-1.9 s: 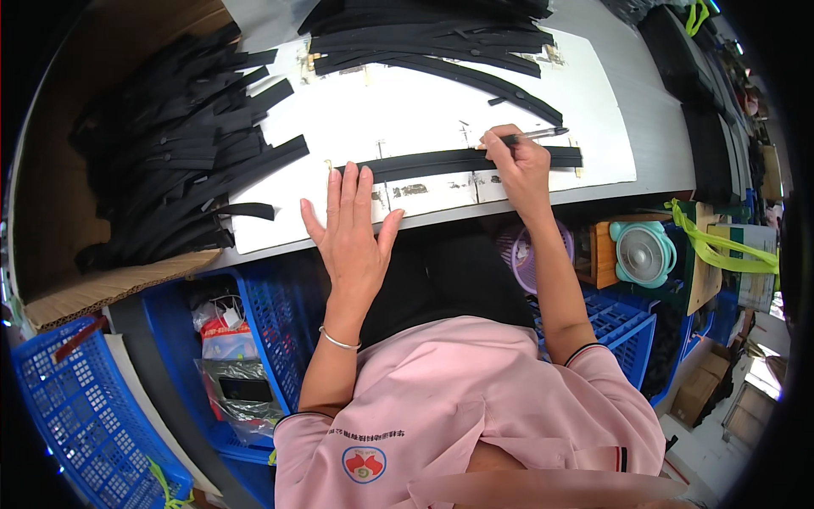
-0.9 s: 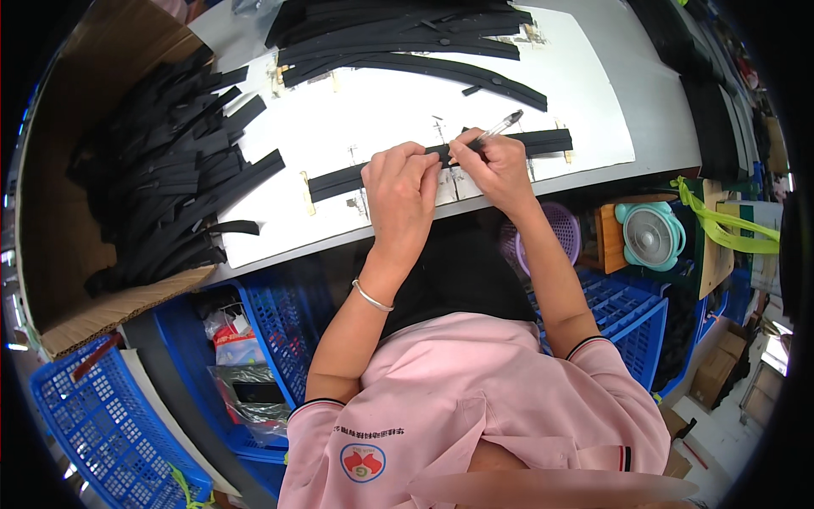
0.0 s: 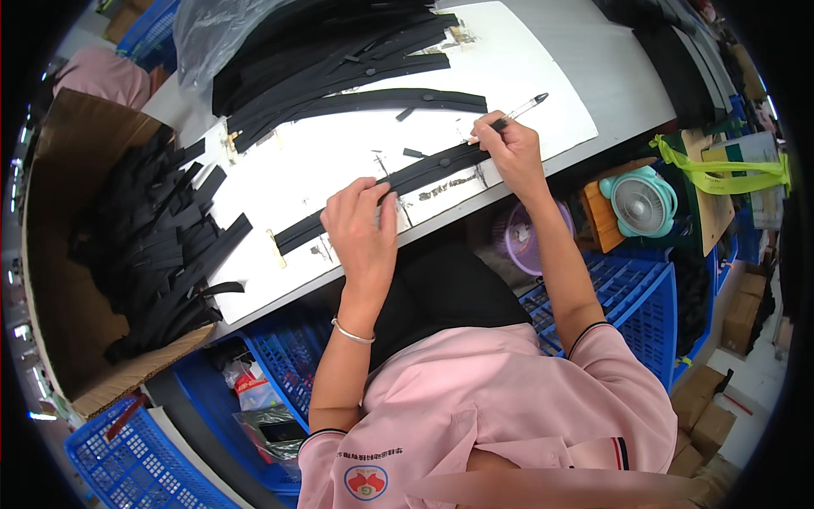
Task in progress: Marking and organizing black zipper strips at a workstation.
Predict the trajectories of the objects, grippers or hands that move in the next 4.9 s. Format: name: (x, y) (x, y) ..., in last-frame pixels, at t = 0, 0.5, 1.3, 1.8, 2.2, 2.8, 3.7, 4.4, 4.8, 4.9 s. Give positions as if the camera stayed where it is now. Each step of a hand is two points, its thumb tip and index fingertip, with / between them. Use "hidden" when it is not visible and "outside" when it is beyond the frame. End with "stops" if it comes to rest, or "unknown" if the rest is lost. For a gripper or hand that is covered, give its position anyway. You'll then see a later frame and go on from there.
clear pen with black grip: (506, 118) (494, 126) (488, 126) (530, 121) (526, 119) (508, 180) (511, 199) (529, 188) (409, 206) (381, 187)
black zipper strip: (407, 179) (397, 187) (390, 189) (365, 132) stops
black zipper strip: (195, 272) (195, 272) (195, 272) (195, 272) (188, 280) (308, 227) (359, 205) (361, 208) (352, 214) (349, 216)
left hand: (392, 197)/(387, 188) (458, 164)/(456, 156) (452, 167)/(451, 157) (425, 152)/(400, 119) (259, 244)/(255, 207) (412, 202)/(385, 166) (419, 235)/(377, 190) (359, 255)/(311, 226) stops
right hand: (477, 125)/(471, 129) (467, 131)/(467, 137) (466, 143)/(469, 150) (497, 125)/(490, 130) (495, 122)/(488, 129) (470, 149)/(469, 134) (481, 189)/(484, 158) (511, 157)/(504, 136) (348, 212)/(337, 198) (332, 203)/(330, 202)

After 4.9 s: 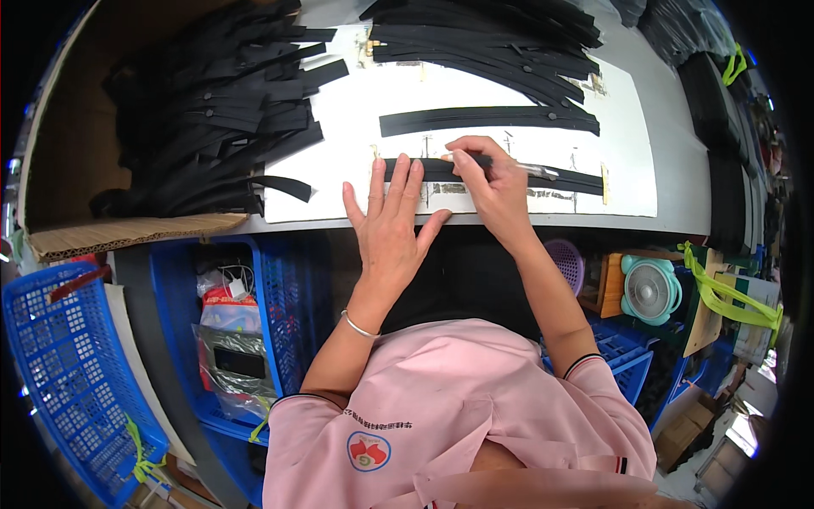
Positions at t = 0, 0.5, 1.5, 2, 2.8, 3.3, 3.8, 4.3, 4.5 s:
clear pen with black grip: (506, 165) (475, 158) (563, 163) (544, 161) (538, 171) (531, 173) (610, 182) (601, 179) (594, 178)
black zipper strip: (493, 173) (487, 171) (491, 172) (496, 172) (499, 172) (499, 173) (511, 174) stops
left hand: (443, 216)/(416, 166) (445, 217)/(418, 166) (440, 215)/(413, 167) (439, 217)/(409, 167) (494, 186)/(498, 177) (494, 185)/(497, 178) (489, 185)/(492, 180) (526, 184)/(530, 175) (551, 185)/(554, 176)
right hand: (456, 155)/(449, 153) (438, 157)/(438, 155) (521, 150)/(512, 158) (516, 154)/(514, 165) (511, 170)/(511, 177) (508, 170)/(511, 177) (587, 168)/(575, 174) (581, 164)/(572, 172) (576, 165)/(570, 172)

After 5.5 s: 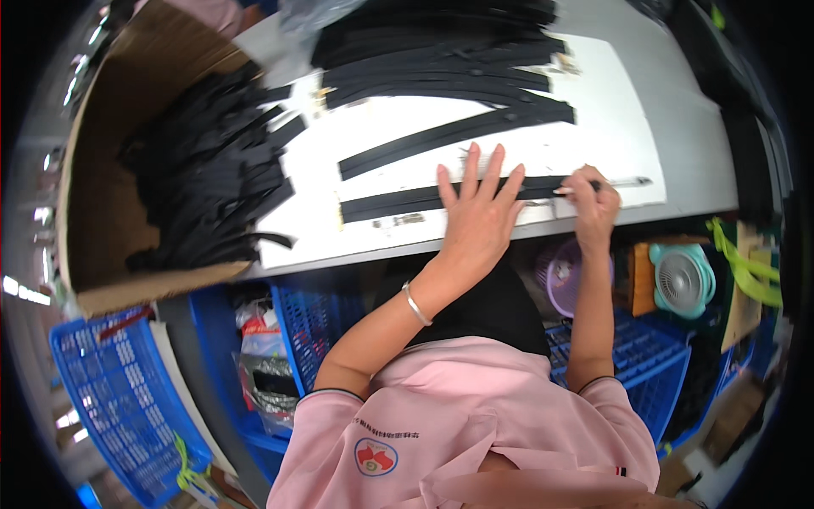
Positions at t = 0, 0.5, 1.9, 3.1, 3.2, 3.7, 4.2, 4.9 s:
clear pen with black grip: (608, 186) (611, 179) (579, 233) (435, 176) (436, 176) (439, 180) (454, 179) (513, 167)
black zipper strip: (468, 193) (457, 143) (448, 122) stops
left hand: (514, 201)/(518, 171) (417, 196)/(441, 151) (482, 229)/(465, 177) (423, 241)/(377, 200) stops
right hand: (574, 176)/(566, 186) (581, 163)/(569, 164) (563, 205)/(571, 179) (398, 181)/(402, 182) (398, 181)/(402, 182) (400, 192)/(404, 196) (416, 192)/(416, 201) (478, 165)/(484, 174)

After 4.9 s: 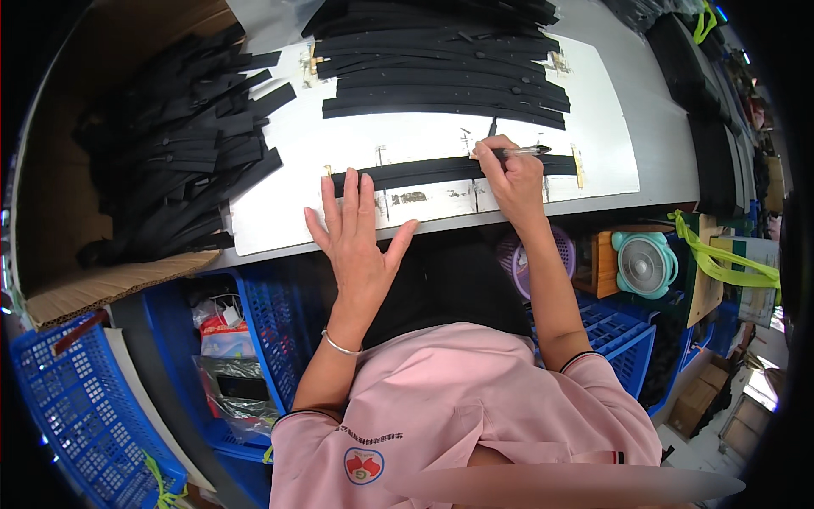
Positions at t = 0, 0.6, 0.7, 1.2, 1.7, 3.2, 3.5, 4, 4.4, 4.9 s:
clear pen with black grip: (511, 153) (516, 158) (512, 158) (574, 159) (574, 154) (588, 159) (589, 157) (587, 157) (541, 150) (346, 137)
black zipper strip: (452, 168) (456, 169) (454, 168) (456, 166) (452, 170) (437, 86) (443, 102) (443, 102) (441, 91) (427, 96)
bunch of black zipper strips: hidden hidden hidden hidden hidden (183, 125) (193, 135) (218, 194) (211, 183) (196, 193)
left hand: (412, 222)/(370, 178) (456, 179)/(456, 170) (456, 180)/(456, 170) (452, 178)/(450, 172) (522, 171)/(522, 160) (491, 97)/(468, 51) (263, 86)/(235, 80) (213, 152)/(207, 162) (211, 137)/(200, 142) (271, 175)/(249, 154)
right hand: (478, 148)/(481, 158) (479, 154)/(480, 163) (478, 157)/(478, 167) (539, 153)/(529, 161) (550, 144)/(542, 151) (564, 150)/(555, 157) (565, 147)/(557, 154) (564, 146)/(556, 154) (529, 125)/(525, 102) (341, 155)/(327, 133)

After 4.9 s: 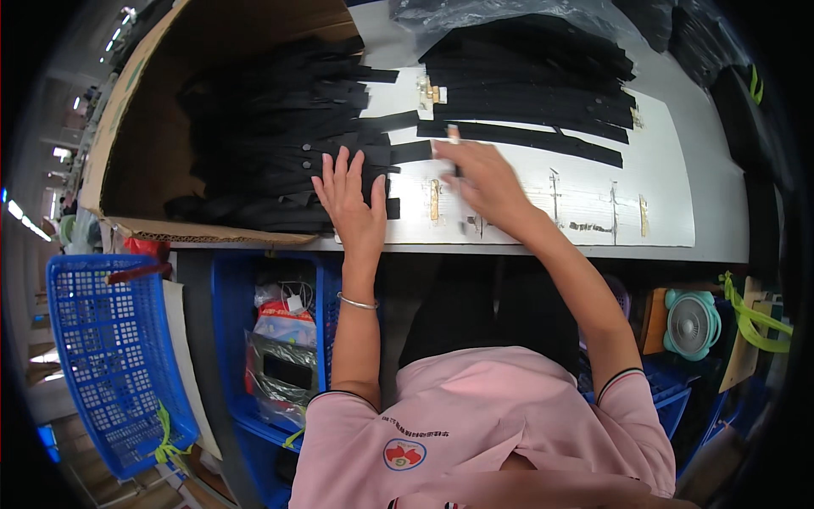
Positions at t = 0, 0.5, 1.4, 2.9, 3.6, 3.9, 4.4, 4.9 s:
clear pen with black grip: (457, 159) (509, 169) (610, 252) (555, 196) (528, 193) (521, 196) (599, 195) (589, 195)
black zipper strip: (350, 159) (412, 175) (524, 210) (541, 209) stops
left hand: (382, 178)/(364, 155) (370, 176)/(354, 153) (504, 212)/(512, 197) (491, 248)/(466, 203) (494, 247)/(468, 203) (494, 248)/(470, 204) (491, 248)/(465, 206) (517, 253)/(501, 203)
right hand: (449, 174)/(440, 152) (493, 178)/(491, 167) (599, 236)/(608, 224) (516, 193)/(510, 189) (492, 196)/(493, 197) (491, 204)/(492, 206) (566, 191)/(561, 199) (562, 192)/(560, 199)

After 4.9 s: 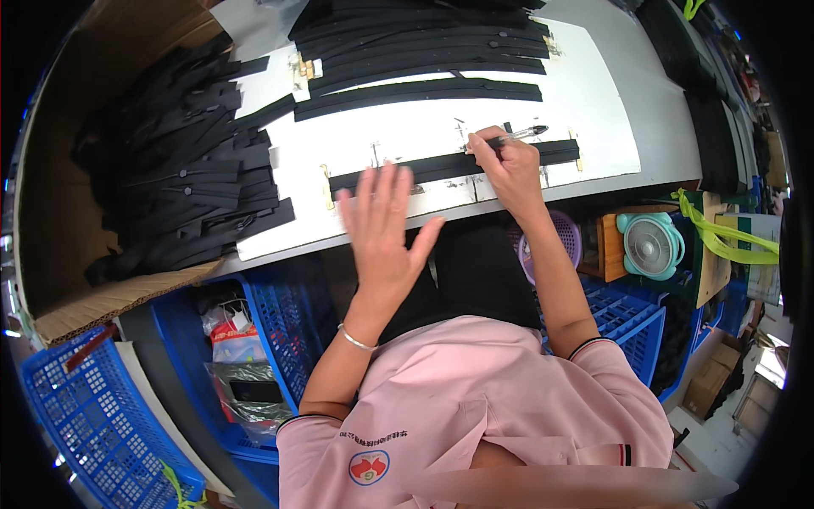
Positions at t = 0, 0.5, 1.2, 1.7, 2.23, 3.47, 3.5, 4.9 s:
clear pen with black grip: (506, 137) (502, 142) (578, 136) (559, 138) (555, 140) (591, 141) (590, 140) (519, 199)
black zipper strip: (453, 165) (454, 164) (462, 163) (452, 168) (451, 165) (452, 109) stops
left hand: (435, 219)/(402, 171) (462, 203)/(449, 171) (455, 200)/(449, 171) (525, 164)/(525, 153) (520, 164)/(521, 153) (226, 183)/(202, 154) (220, 174)/(194, 153) (380, 176)/(381, 153)
right hand: (474, 140)/(474, 148) (472, 153)/(473, 160) (551, 129)/(542, 139) (537, 134)/(533, 142) (534, 143)/(534, 151) (559, 135)/(552, 141) (558, 135)/(551, 141) (498, 155)/(497, 132)

